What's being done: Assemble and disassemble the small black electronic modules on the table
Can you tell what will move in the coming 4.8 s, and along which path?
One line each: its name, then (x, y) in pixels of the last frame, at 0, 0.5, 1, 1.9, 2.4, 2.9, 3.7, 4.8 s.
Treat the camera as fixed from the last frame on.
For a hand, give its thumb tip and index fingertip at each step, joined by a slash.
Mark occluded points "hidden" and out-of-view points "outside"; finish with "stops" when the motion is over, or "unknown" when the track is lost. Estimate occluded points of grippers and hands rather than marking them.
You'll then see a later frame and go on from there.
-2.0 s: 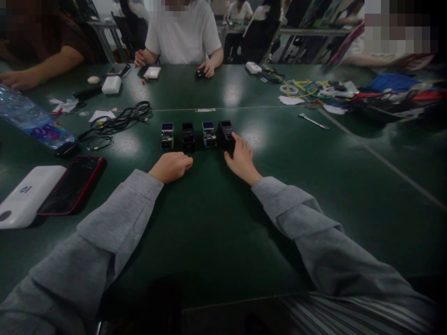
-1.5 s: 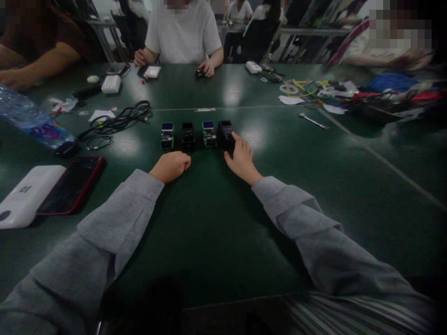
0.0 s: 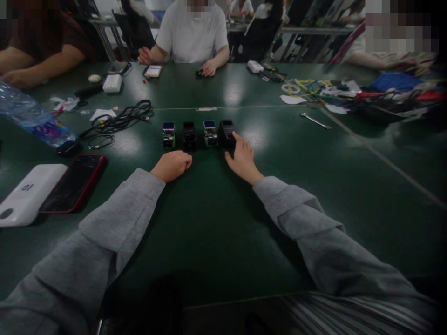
right hand: (228, 153)/(233, 133) (228, 153)/(233, 132) (229, 153)/(233, 133) (228, 151)/(221, 139) (228, 151)/(224, 138) (231, 149)/(234, 131) (228, 153)/(226, 133) (231, 150)/(237, 132)

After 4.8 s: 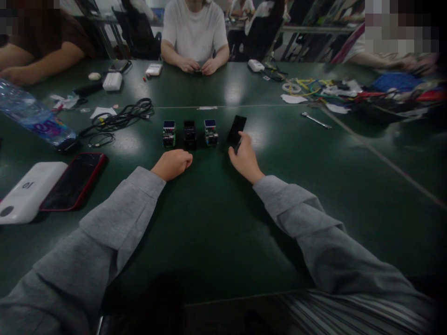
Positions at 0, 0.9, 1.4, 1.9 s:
black plastic module casing: (237, 132) (232, 137) (324, 194) (400, 200)
right hand: (232, 148)/(237, 131) (230, 145)/(240, 142) (335, 212)/(348, 190) (370, 189)/(411, 162)

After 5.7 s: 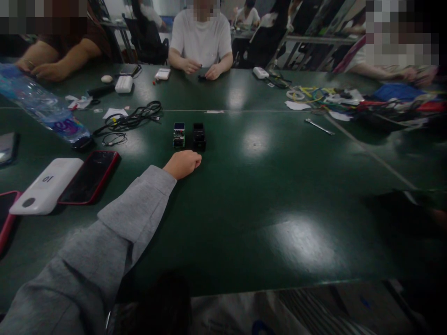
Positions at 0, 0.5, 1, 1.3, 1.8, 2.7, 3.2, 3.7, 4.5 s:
green circuit board with small screen: hidden hidden (373, 183) (246, 152) (222, 164) (222, 163) (216, 166) stops
black plastic module casing: hidden hidden (368, 187) (244, 155) (222, 166) (223, 166) (219, 169) stops
left hand: (193, 161)/(195, 168) (193, 161)/(195, 168) (194, 161)/(195, 168) (192, 160)/(195, 167) (194, 158)/(197, 164) (196, 158)/(208, 149) (195, 155)/(202, 159) (188, 147)/(197, 144) (180, 139)/(177, 132)

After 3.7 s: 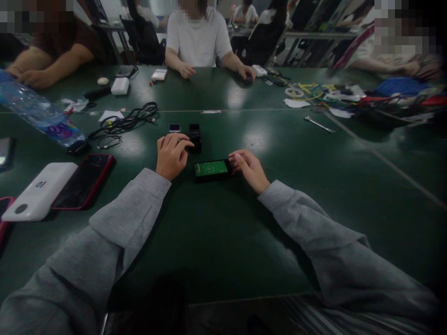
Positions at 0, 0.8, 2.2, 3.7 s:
green circuit board with small screen: (175, 130) (176, 136) (197, 138) (198, 139)
black plastic module casing: (196, 138) (196, 138) (209, 137) (224, 137)
left hand: (183, 149)/(192, 146) (175, 141)/(172, 133) (190, 152)/(194, 148) (191, 153)/(194, 147)
right hand: (236, 154)/(231, 157) (224, 168)/(219, 160) (216, 141)/(213, 142) (223, 143)/(231, 141)

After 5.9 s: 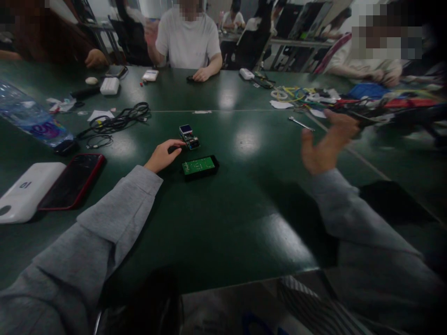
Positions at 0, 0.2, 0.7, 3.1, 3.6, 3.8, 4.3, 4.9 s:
green circuit board with small screen: (189, 138) (189, 138) (197, 140) hidden hidden hidden hidden (209, 149)
black plastic module casing: (395, 201) (395, 201) (395, 201) (395, 201) (324, 167) (305, 158) (272, 142) (210, 152)
right hand: (304, 133)/(313, 111) (215, 129)/(216, 118) (197, 147)/(201, 141) unknown

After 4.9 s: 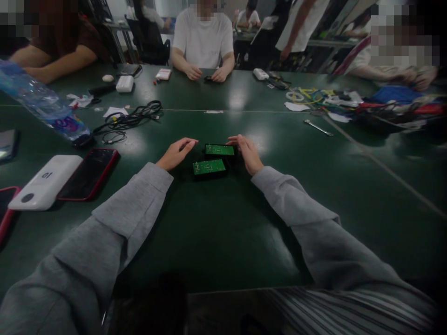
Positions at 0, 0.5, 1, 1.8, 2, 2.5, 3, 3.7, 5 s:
green circuit board with small screen: (220, 150) (219, 149) (215, 154) (212, 155) (213, 155) (209, 151) (209, 152) (209, 152) (197, 140)
black plastic module casing: (221, 153) (220, 152) (216, 155) (214, 156) (214, 156) (211, 152) (211, 153) (211, 153) (198, 143)
green circuit board with small screen: (209, 167) (211, 167) (211, 167) (211, 168) (211, 168) (208, 163) (209, 163) (209, 164) (211, 141)
black plastic module casing: (210, 169) (212, 169) (213, 169) (213, 171) (213, 171) (211, 165) (211, 165) (211, 166) (213, 144)
left hand: (194, 143)/(197, 143) (212, 180)/(208, 142) (211, 180)/(210, 143) (211, 182)/(208, 142) (213, 182)/(208, 142) (210, 178)/(201, 140) (209, 178)/(202, 142) (210, 177)/(204, 143) (202, 161)/(207, 155)
right hand: (240, 134)/(229, 139) (228, 141)/(222, 147) (225, 148)/(219, 152) (224, 150)/(215, 151) (227, 149)/(219, 145) (219, 175)/(217, 141) (217, 178)/(217, 141) (215, 177)/(218, 142) (213, 170)/(214, 148)

